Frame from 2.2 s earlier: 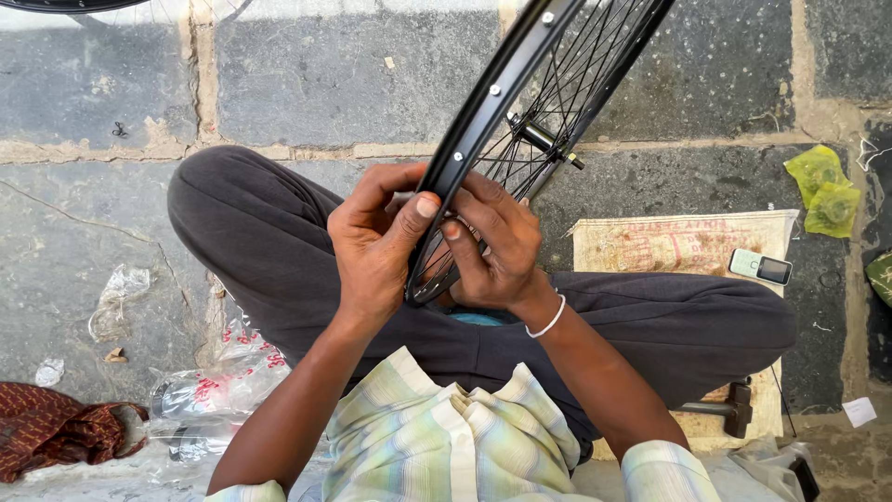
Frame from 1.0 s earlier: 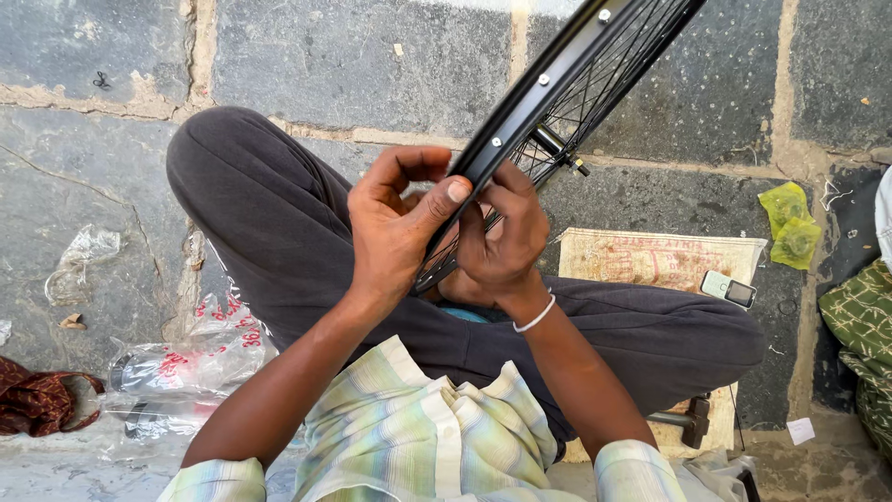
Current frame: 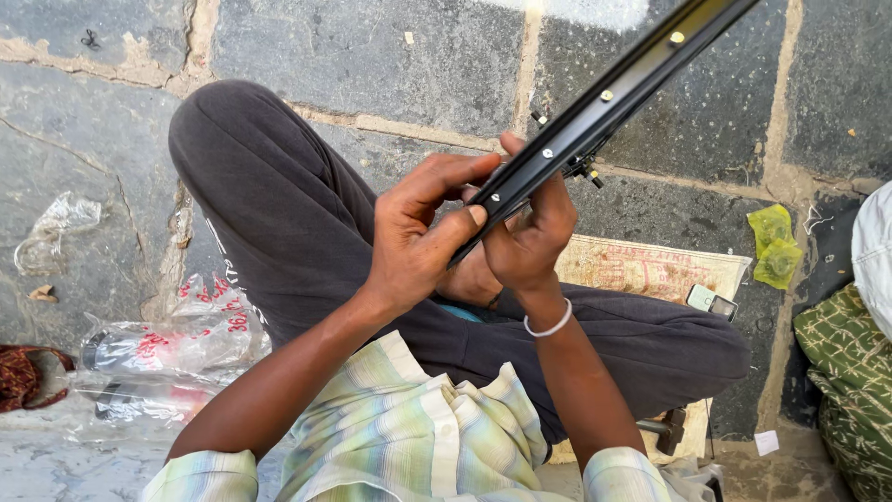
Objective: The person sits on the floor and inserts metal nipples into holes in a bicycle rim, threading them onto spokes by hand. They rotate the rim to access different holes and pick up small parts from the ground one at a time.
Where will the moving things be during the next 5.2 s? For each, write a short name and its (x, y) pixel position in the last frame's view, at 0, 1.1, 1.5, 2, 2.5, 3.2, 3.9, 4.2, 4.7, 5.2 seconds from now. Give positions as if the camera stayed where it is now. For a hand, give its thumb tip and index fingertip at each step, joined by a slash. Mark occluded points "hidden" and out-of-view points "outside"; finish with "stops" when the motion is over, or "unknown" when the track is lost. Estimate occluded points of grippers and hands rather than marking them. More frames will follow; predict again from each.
black spoked bicycle wheel: (560, 142) (563, 153) (590, 138) (561, 149) (558, 144) (547, 145) (557, 157) stops
small round metal spoke key: hidden (528, 198) (502, 207) (471, 218) (468, 209) (472, 218) hidden hidden hidden hidden
left hand: (471, 212)/(489, 164) (476, 152)/(486, 165) (466, 201)/(459, 216) (445, 204)/(437, 199) (443, 194)/(438, 192) (452, 213)/(453, 192) (491, 230)/(482, 232) (484, 224)/(478, 230) (472, 218)/(460, 215) (474, 212)/(460, 197)
right hand: (481, 188)/(514, 147) (512, 213)/(539, 198) (495, 234)/(497, 194) (460, 232)/(466, 207) (463, 233)/(470, 189) (471, 227)/(480, 207) (521, 224)/(550, 190) (514, 226)/(537, 201) (506, 217)/(511, 198) (468, 251)/(485, 209)

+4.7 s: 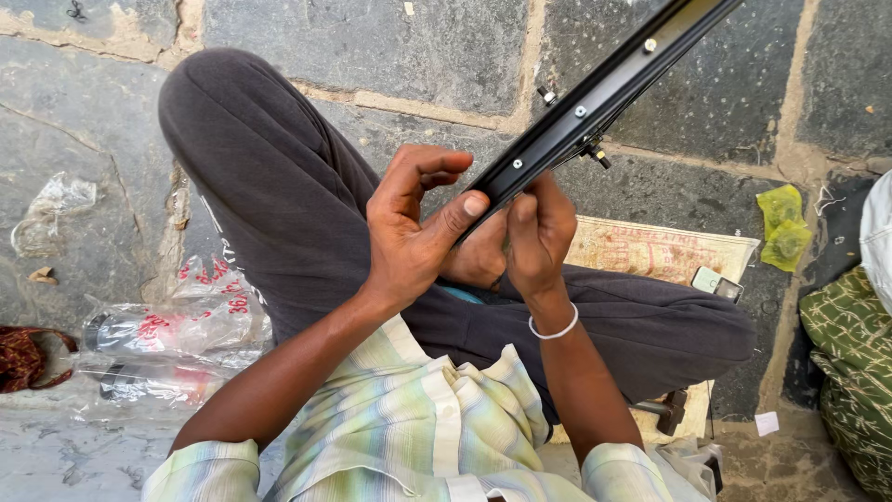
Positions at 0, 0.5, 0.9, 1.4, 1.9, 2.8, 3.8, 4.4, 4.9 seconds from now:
black spoked bicycle wheel: (571, 125) (570, 127) (564, 120) (563, 123) (574, 123) (571, 124) (568, 124) (569, 128) (590, 133)
left hand: (475, 197)/(460, 193) (476, 191)/(461, 174) (472, 184)/(468, 197) (484, 147)/(455, 179) (462, 177)/(443, 173) (458, 193)/(458, 160) (466, 197)/(476, 154) (481, 183)/(476, 164) (493, 190)/(468, 194)
right hand: (508, 196)/(513, 176) (468, 231)/(486, 188) (489, 206)/(513, 156) (511, 187)/(526, 165) (467, 192)/(484, 153) (481, 187)/(509, 128) (486, 180)/(515, 125) (483, 207)/(517, 158) (513, 178)/(519, 161)

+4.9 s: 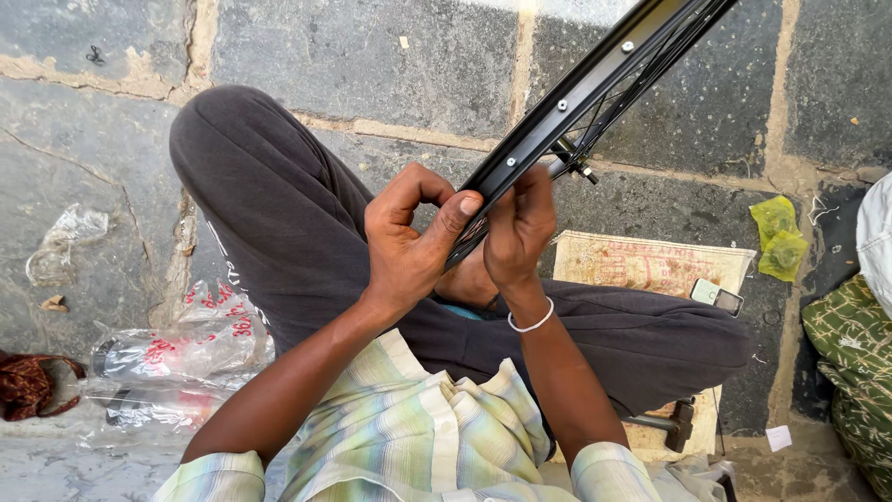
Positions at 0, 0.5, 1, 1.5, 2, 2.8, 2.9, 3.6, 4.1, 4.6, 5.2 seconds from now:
black spoked bicycle wheel: (560, 142) (554, 143) (549, 135) (540, 137) (538, 137) (533, 139) (538, 139) (504, 114) (560, 134) (573, 139) (561, 141)
small round metal spoke key: hidden (484, 187) (450, 203) (459, 203) (464, 201) (471, 202) (484, 204) (502, 167) (486, 180) (470, 193) hidden
left hand: (471, 197)/(450, 204) (456, 176)/(433, 205) (422, 188)/(408, 210) (431, 186)/(428, 178) (435, 193)/(434, 184) (443, 200)/(442, 179) (443, 206)/(445, 172) (454, 154)/(432, 189) (456, 192)/(450, 179) (449, 182)/(439, 171) (449, 200)/(437, 163)
right hand: (494, 188)/(499, 172) (485, 193)/(497, 162) (440, 229)/(437, 175) (443, 209)/(453, 142) (442, 209)/(460, 160) (457, 210)/(477, 176) (468, 210)/(480, 152) (485, 191)/(505, 167) (469, 199)/(474, 179) (457, 190)/(485, 176) (454, 214)/(483, 186)

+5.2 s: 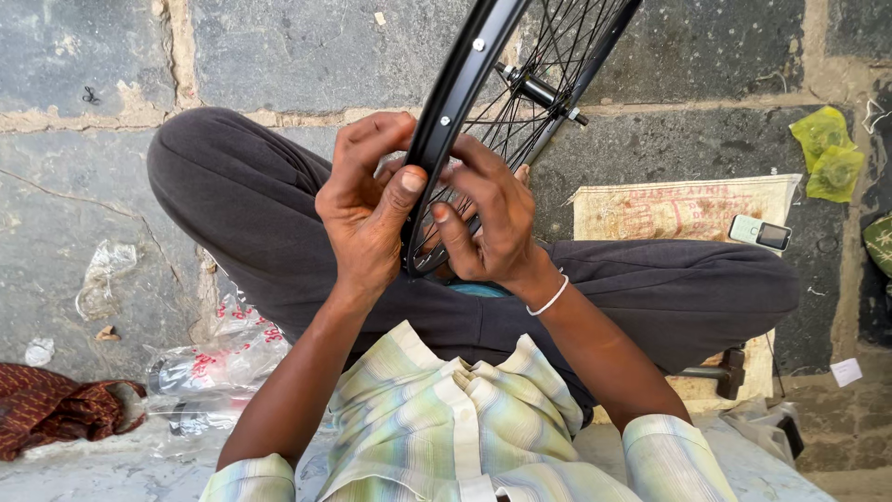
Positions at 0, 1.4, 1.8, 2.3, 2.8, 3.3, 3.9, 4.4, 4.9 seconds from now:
black spoked bicycle wheel: (535, 89) (531, 93) (526, 97) (511, 97) (519, 97) (521, 106) (529, 82) (519, 85) (512, 93)
left hand: (415, 182)/(401, 141) (434, 181)/(431, 150) (440, 180)/(437, 144) (429, 190)/(427, 147) (420, 163)/(423, 141) (413, 166)/(420, 138) (399, 158)/(399, 174) (403, 158)/(406, 160) (411, 163)/(415, 164)
right hand: (432, 193)/(454, 159) (451, 187)/(464, 156) (443, 179)/(451, 127) (463, 194)/(475, 163) (428, 163)/(461, 119) (439, 177)/(456, 146) (457, 193)/(444, 156) (413, 180)/(416, 133) (428, 206)/(431, 159)

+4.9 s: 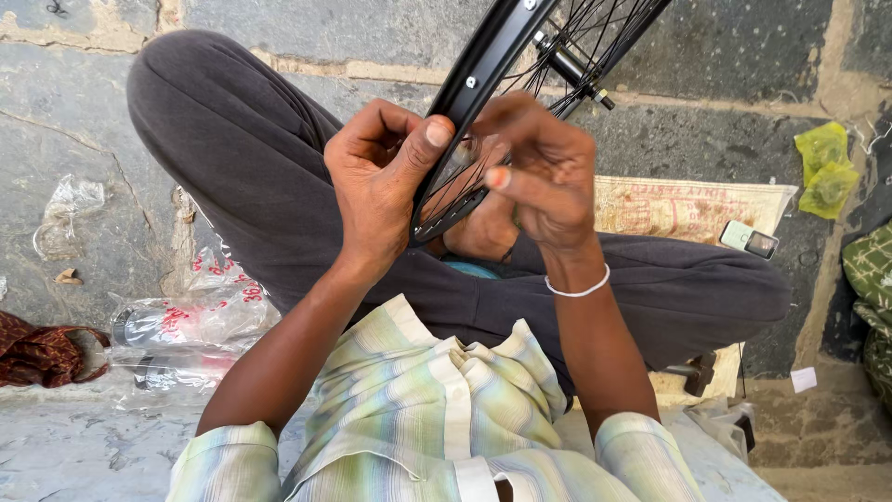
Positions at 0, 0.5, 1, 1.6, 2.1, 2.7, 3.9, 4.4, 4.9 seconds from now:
black spoked bicycle wheel: (560, 64) (569, 62) (563, 61) (554, 59) (563, 66) (591, 52) (585, 57) (573, 78) (587, 75)
left hand: (441, 128)/(440, 131) (457, 124)/(443, 132) (455, 144)/(464, 119) (394, 138)/(476, 126) (467, 147)/(471, 117) (441, 140)/(428, 155) (440, 147)/(433, 116) (465, 152)/(473, 128) (472, 146)/(479, 119)
right hand: (452, 178)/(462, 127) (474, 154)/(481, 93) (478, 157)/(501, 133) (476, 171)/(505, 143) (509, 153)/(500, 135) (487, 167)/(475, 119) (450, 148)/(467, 100) (461, 161)/(485, 145) (467, 154)/(492, 143)

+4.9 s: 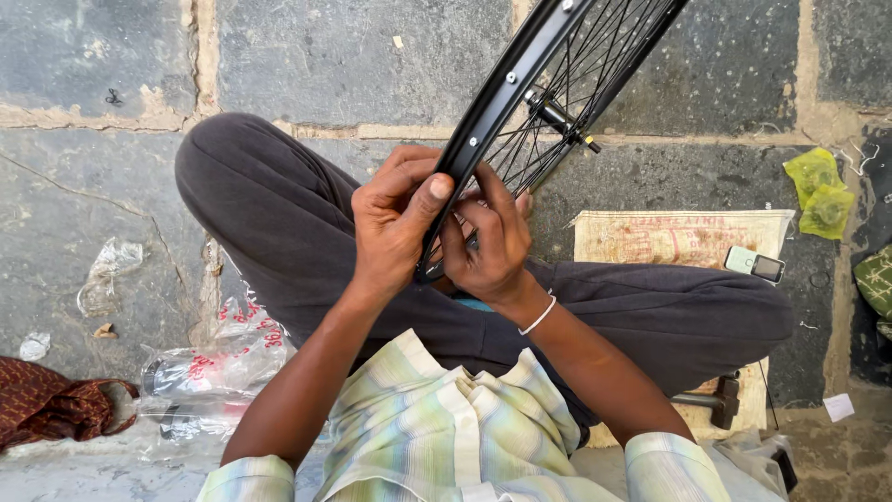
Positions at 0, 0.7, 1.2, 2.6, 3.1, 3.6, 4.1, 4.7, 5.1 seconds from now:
black spoked bicycle wheel: (551, 114) (550, 108) (530, 115) (558, 108) (541, 114) (517, 123) (510, 114) (520, 114) (529, 113)
small round metal spoke key: hidden hidden hidden (472, 164) (470, 168) (457, 185) (489, 180) hidden hidden
left hand: (453, 180)/(459, 157) (455, 183)/(450, 154) (399, 176)/(469, 161) (442, 147)/(434, 154) (446, 160)/(455, 147) (447, 153)/(464, 141) (456, 164)/(463, 145) (468, 169)/(473, 135) (468, 169)/(465, 150)
right hand: (453, 189)/(473, 177) (465, 188)/(489, 167) (476, 209)/(515, 173) (461, 181)/(463, 119) (456, 171)/(487, 141) (458, 180)/(470, 170) (476, 179)/(494, 165) (531, 158)/(529, 137) (517, 165)/(510, 148)

